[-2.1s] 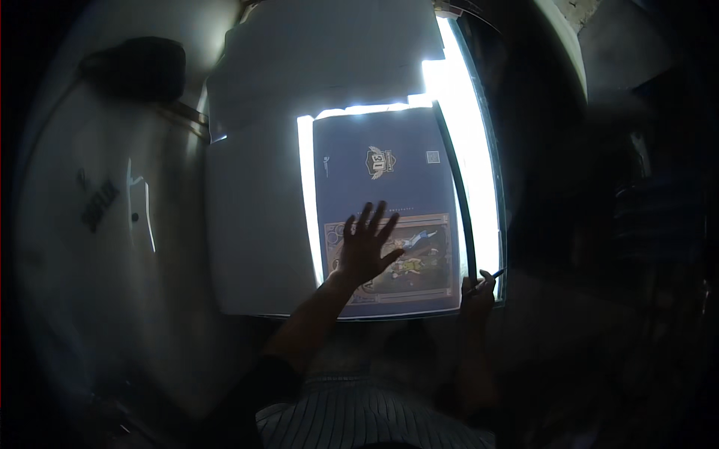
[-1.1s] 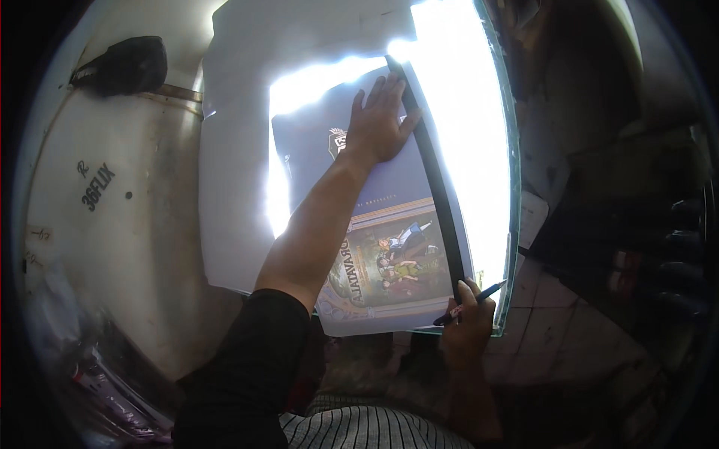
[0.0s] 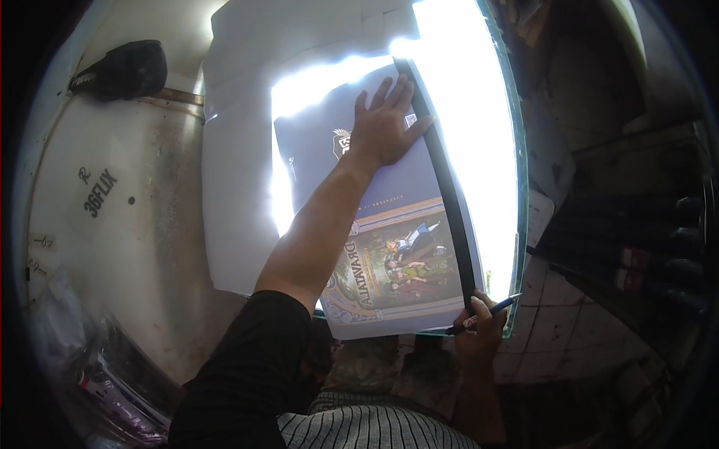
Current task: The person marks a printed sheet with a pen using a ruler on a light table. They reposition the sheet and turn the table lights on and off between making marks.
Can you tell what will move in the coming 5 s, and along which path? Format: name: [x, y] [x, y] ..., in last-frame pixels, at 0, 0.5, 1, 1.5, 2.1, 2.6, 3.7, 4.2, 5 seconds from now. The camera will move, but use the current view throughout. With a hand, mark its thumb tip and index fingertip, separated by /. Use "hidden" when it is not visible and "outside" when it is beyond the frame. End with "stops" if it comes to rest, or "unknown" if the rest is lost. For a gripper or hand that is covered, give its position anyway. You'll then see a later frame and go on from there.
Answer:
long black ruler: [444, 177] [443, 204] [444, 215] [445, 214] [445, 214] [444, 214] [447, 197] [448, 198] [453, 188]
blue pen: [485, 313] [485, 341] [485, 336] [486, 336] [486, 336] [485, 335] [487, 335] [487, 336] [461, 66]
left hand: [430, 119]/[408, 81] [420, 139]/[403, 71] [418, 148]/[404, 74] unknown
right hand: [466, 310]/[474, 297] [461, 336]/[474, 325] [460, 326]/[479, 320] [460, 326]/[481, 319] [460, 327]/[480, 320] [459, 327]/[479, 322] [461, 325]/[479, 322] [459, 326]/[478, 322] [435, 64]/[436, 62]

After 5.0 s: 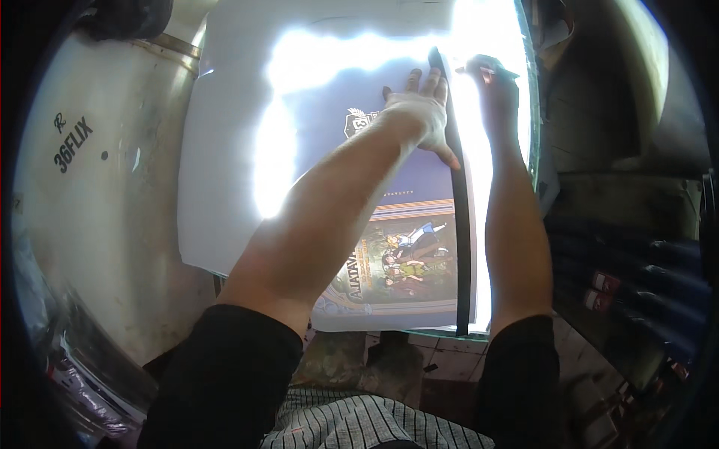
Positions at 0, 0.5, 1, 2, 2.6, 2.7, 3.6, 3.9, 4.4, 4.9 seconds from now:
blue printed cover sheet: [382, 193] [384, 197] [390, 190] [424, 205] [429, 206] [429, 206] [435, 210] stops
long black ruler: [461, 191] [463, 194] [462, 208] [518, 218] [440, 227] [440, 227] [445, 230] [443, 238] [437, 240] [443, 240]
blue pen: [497, 71] [503, 103] [494, 387] [519, 356] [471, 349] stops
left hand: [456, 166]/[439, 77] [464, 170]/[450, 80] [449, 157]/[443, 66] [409, 205]/[408, 157] [416, 165]/[403, 123] [417, 168]/[402, 124] [425, 176]/[408, 127] [433, 196]/[409, 121] unknown
right hand: [471, 62]/[470, 60] [476, 91]/[476, 91] [482, 368]/[491, 359] [507, 337]/[521, 336] [455, 340]/[470, 333] [455, 338]/[470, 332] [457, 339]/[470, 335] [455, 340]/[470, 329] stops

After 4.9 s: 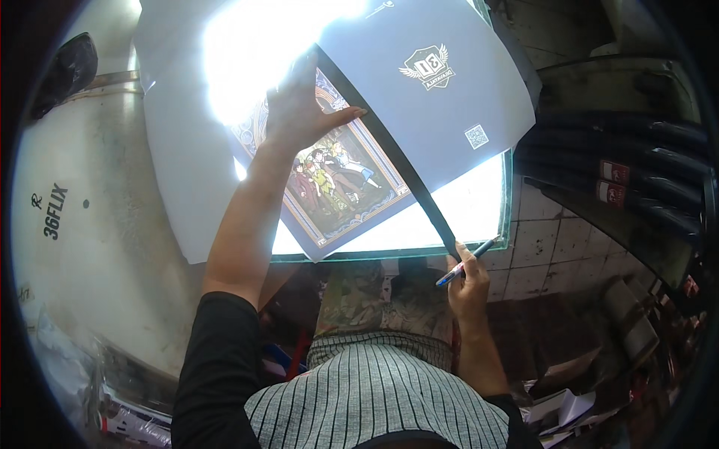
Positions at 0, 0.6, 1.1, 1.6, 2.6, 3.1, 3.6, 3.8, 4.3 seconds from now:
long black ruler: [393, 148] [400, 150] [399, 149] [398, 147] [385, 138] [380, 139] [381, 139] [389, 141] [381, 140]
blue pen: [467, 262] [537, 195] [352, 19] [412, 89] [468, 264] stops
left hand: [363, 111]/[315, 49] [373, 121]/[315, 51] unknown
right hand: [449, 256]/[457, 239] [529, 193]/[528, 161] [326, 26]/[335, 25] [387, 96]/[388, 87] [455, 261]/[451, 250] [449, 263]/[443, 251] stops

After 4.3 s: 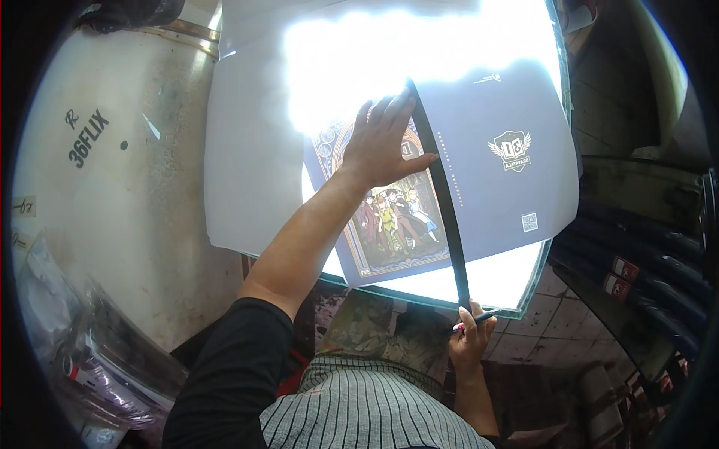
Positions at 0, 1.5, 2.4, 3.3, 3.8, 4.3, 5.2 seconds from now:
long black ruler: [444, 195] [448, 199] [449, 195] [446, 192] [452, 204] [452, 193] [451, 176]
blue pen: [475, 321] [480, 321] [481, 321] [479, 316] [534, 274] [463, 84] [503, 271]
left hand: [433, 155]/[409, 94] [443, 172]/[418, 91] [436, 173]/[413, 93] [435, 175]/[406, 87] [443, 184]/[411, 92] unknown
right hand: [462, 319]/[461, 306] [467, 320]/[469, 304] [470, 318]/[470, 308] [468, 316]/[469, 307] [526, 263]/[532, 244] [432, 84]/[434, 78] [471, 257]/[508, 245]

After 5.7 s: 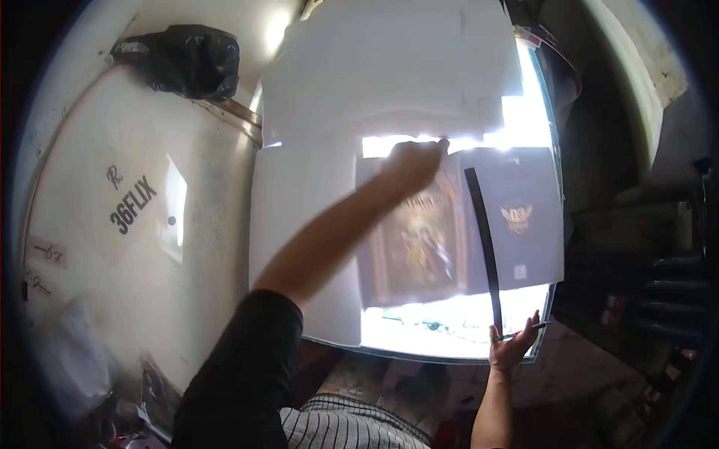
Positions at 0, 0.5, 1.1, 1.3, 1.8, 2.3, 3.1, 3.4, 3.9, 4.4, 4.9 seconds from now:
blue printed cover sheet: [461, 222] [382, 48] [379, 73] stops
blue printed cover sheet: [298, 219] [298, 219] [303, 240] [330, 253] [382, 249] [381, 250] [362, 251] [354, 249] [406, 252] [412, 249] [415, 249]
long black ruler: [489, 247] [485, 255] [483, 252] [486, 252] [486, 249] [485, 250] [485, 252] [485, 250] [515, 247] [526, 253] [483, 234]
blue pen: [524, 331] [523, 334] [515, 334] [516, 334] [522, 327] [520, 326] [520, 326] [520, 325] [524, 322] [518, 330] [489, 302]
left hand: [428, 159]/[435, 151] [400, 80]/[377, 51] [331, 242]/[322, 208] [384, 302]/[378, 269] [403, 265]/[387, 238] [328, 241]/[304, 240] [263, 233]/[246, 228] [321, 249]/[297, 225] [468, 300]/[463, 266] [473, 293]/[467, 260] [466, 199]/[466, 172]
right hand: [492, 323]/[532, 311] [491, 330]/[528, 317] [491, 325]/[526, 314] [495, 325]/[529, 313] [494, 319]/[527, 309] [495, 318]/[525, 310] [494, 318]/[523, 311] [495, 317]/[524, 308] [504, 310]/[534, 306] [517, 316]/[528, 310] [474, 305]/[486, 286]

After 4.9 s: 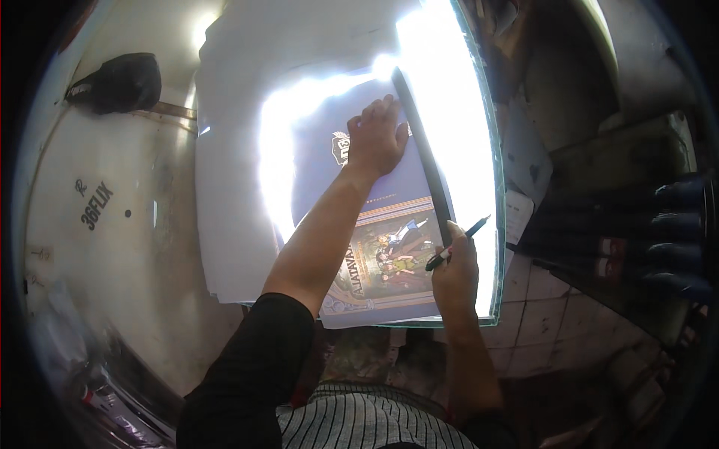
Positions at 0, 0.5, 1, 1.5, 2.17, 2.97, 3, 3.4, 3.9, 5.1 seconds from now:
blue printed cover sheet: [373, 200] [365, 206] [364, 203] [359, 198] [357, 197] [360, 197] [361, 197] [372, 201] [372, 200] [363, 196]
long black ruler: [429, 157] [429, 181] [434, 189] [437, 201] [436, 201] [439, 202] [439, 202] [445, 194] [442, 187] [443, 203]
blue pen: [458, 242] [474, 309] [467, 323] [476, 332] [479, 330] stops
left hand: [404, 124]/[396, 94] [409, 129]/[398, 98] [414, 123]/[402, 92] [421, 131]/[402, 83] [419, 139]/[400, 82] [424, 138]/[404, 82] [425, 139]/[405, 82] [430, 144]/[403, 87] [429, 140]/[400, 85] [422, 154]/[404, 77]
right hand: [441, 250]/[449, 222] [454, 309]/[459, 293] [446, 316]/[453, 311] [453, 322]/[463, 315] [454, 320]/[470, 314] [458, 319]/[472, 316] stops

